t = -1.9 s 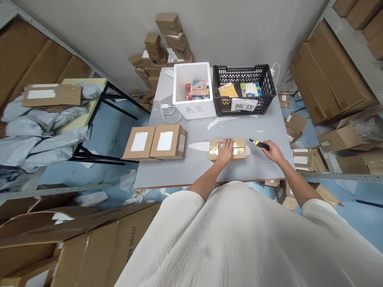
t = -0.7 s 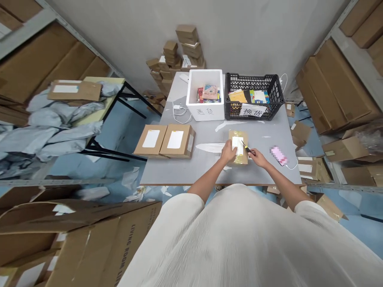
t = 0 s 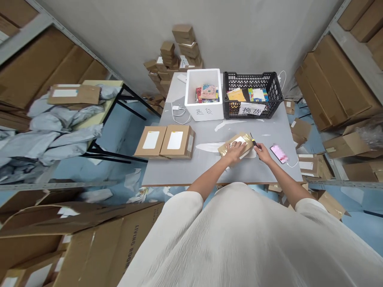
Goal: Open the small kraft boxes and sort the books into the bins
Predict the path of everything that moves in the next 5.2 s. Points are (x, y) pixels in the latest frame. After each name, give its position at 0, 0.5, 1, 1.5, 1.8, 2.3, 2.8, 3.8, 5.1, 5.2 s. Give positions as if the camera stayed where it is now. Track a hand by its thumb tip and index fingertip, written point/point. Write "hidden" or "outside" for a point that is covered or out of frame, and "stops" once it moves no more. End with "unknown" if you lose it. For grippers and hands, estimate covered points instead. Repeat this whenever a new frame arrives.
black and yellow utility knife: (254, 143) (254, 154) (258, 150) (253, 148) (257, 153) (262, 155) (255, 154) (262, 149) (263, 156) (263, 156)
left hand: (238, 160)/(246, 144) (238, 160)/(240, 150) (237, 161)/(240, 151) (237, 161)/(240, 151) (237, 160)/(240, 151) (237, 149)/(241, 142) (237, 150)/(242, 140) (238, 150)/(240, 142) (222, 154)/(218, 144) (220, 154)/(215, 143)
right hand: (253, 145)/(254, 145) (251, 149)/(251, 152) (258, 153)/(257, 152) (253, 149)/(252, 149) (254, 156)/(258, 159) (261, 154)/(261, 156) (257, 158)/(254, 153) (264, 154)/(263, 149) (247, 148)/(247, 145) (246, 149)/(245, 144)

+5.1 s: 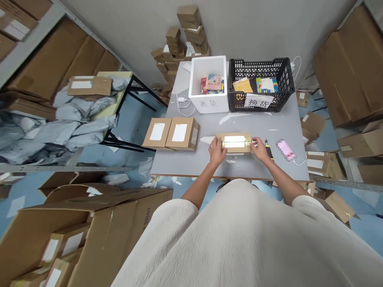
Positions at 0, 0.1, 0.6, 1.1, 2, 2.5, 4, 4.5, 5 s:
white foam wrapping: hidden hidden hidden hidden (229, 147) (229, 147) (241, 143) stops
left hand: (225, 148)/(221, 137) (223, 148)/(218, 137) (224, 150)/(218, 137) (221, 148)/(222, 145) (221, 157)/(221, 144) (222, 156)/(220, 135) stops
right hand: (251, 143)/(251, 139) (249, 144)/(250, 138) (249, 134)/(249, 128) (247, 133)/(248, 131) (241, 143)/(248, 132) unknown

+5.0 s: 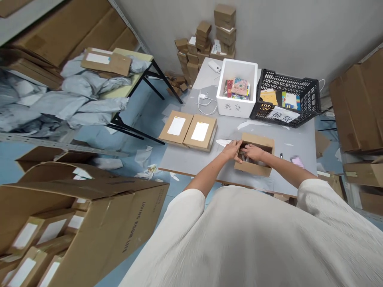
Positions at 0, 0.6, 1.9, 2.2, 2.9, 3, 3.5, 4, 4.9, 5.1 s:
small taped kraft box: (255, 154) (253, 153) (251, 152) (252, 152) (256, 154) (256, 153) (256, 148) (240, 130) (235, 126) (235, 126)
white foam wrapping: (261, 155) (261, 158) (282, 155) stops
left hand: (241, 164)/(242, 140) (239, 163)/(241, 139) (239, 162)/(240, 141) (241, 161)/(241, 144) (244, 172)/(248, 151) (243, 172)/(247, 151) (241, 152)/(241, 140) (225, 140)/(226, 129) (255, 154)/(260, 146) (263, 160)/(266, 153)
right hand: (248, 156)/(246, 157) (260, 155)/(260, 157) (282, 158)/(285, 162) (279, 161)/(281, 162) (272, 157)/(271, 152) (273, 155)/(270, 154) (268, 155)/(271, 151) (252, 139)/(257, 131) (274, 159)/(274, 155) (278, 163)/(278, 159)

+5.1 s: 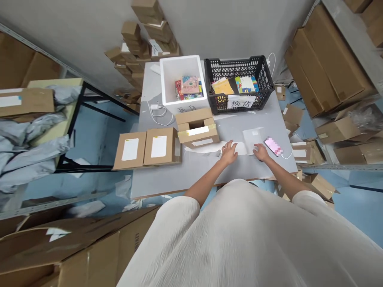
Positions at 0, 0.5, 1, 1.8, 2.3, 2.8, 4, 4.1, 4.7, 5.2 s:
white foam wrapping: (254, 140) (253, 139) (251, 137) (240, 139) (243, 140) (243, 140) (243, 137) (243, 140) stops
small black book: (254, 141) (253, 142) (253, 146) (240, 148) (236, 143) (235, 143) (240, 154) stops
left hand: (235, 153)/(237, 144) (249, 156)/(249, 149) (249, 153)/(249, 146) (234, 146)/(234, 138) (237, 157)/(242, 152) (238, 158)/(241, 153) (242, 144)/(244, 136) (242, 147)/(245, 139) (241, 152)/(243, 147) (241, 148)/(243, 143)
right hand: (254, 150)/(253, 145) (254, 149)/(253, 143) (258, 141)/(256, 142) (246, 143)/(242, 143) (247, 148)/(246, 149) (248, 149)/(246, 148) (248, 140)/(246, 141) (248, 142)/(245, 143) (247, 147)/(247, 142) (248, 142)/(246, 142)

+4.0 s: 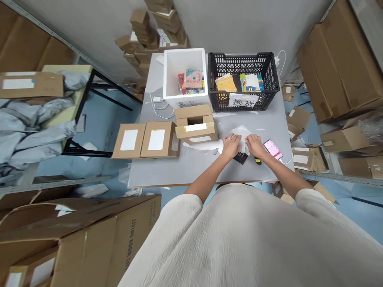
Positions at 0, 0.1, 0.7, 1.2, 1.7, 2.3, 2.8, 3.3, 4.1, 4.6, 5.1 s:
white foam wrapping: (241, 139) (242, 142) (240, 145) (240, 143) (234, 122) (196, 113) (196, 118) (198, 126) (196, 129) (194, 123) (194, 123)
left hand: (240, 145)/(243, 137) (239, 148)/(243, 141) (239, 153)/(242, 148) (239, 149)/(242, 144) (233, 131)/(234, 123) (194, 124)/(197, 120) (192, 125)/(196, 122) (193, 126)/(197, 126) (190, 126)/(194, 125) (202, 132)/(208, 128) (230, 155)/(234, 152)
right hand: (247, 142)/(244, 142) (247, 143)/(244, 144) (246, 148)/(246, 143) (247, 143)/(245, 143) (240, 126)/(235, 124) (202, 120)/(198, 119) (201, 123)/(199, 123) (200, 128)/(199, 127) (196, 128)/(199, 130) (215, 126)/(214, 125) (245, 149)/(244, 145)

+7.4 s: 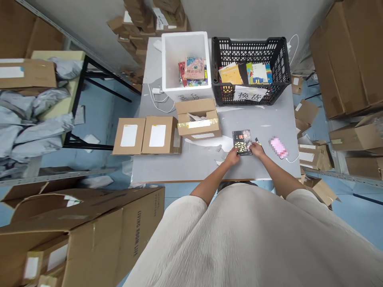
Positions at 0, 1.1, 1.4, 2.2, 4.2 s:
left hand: (238, 156)/(241, 149) (243, 144)/(246, 142) (237, 147)/(235, 141) (236, 156)/(233, 148) (238, 152)/(233, 148)

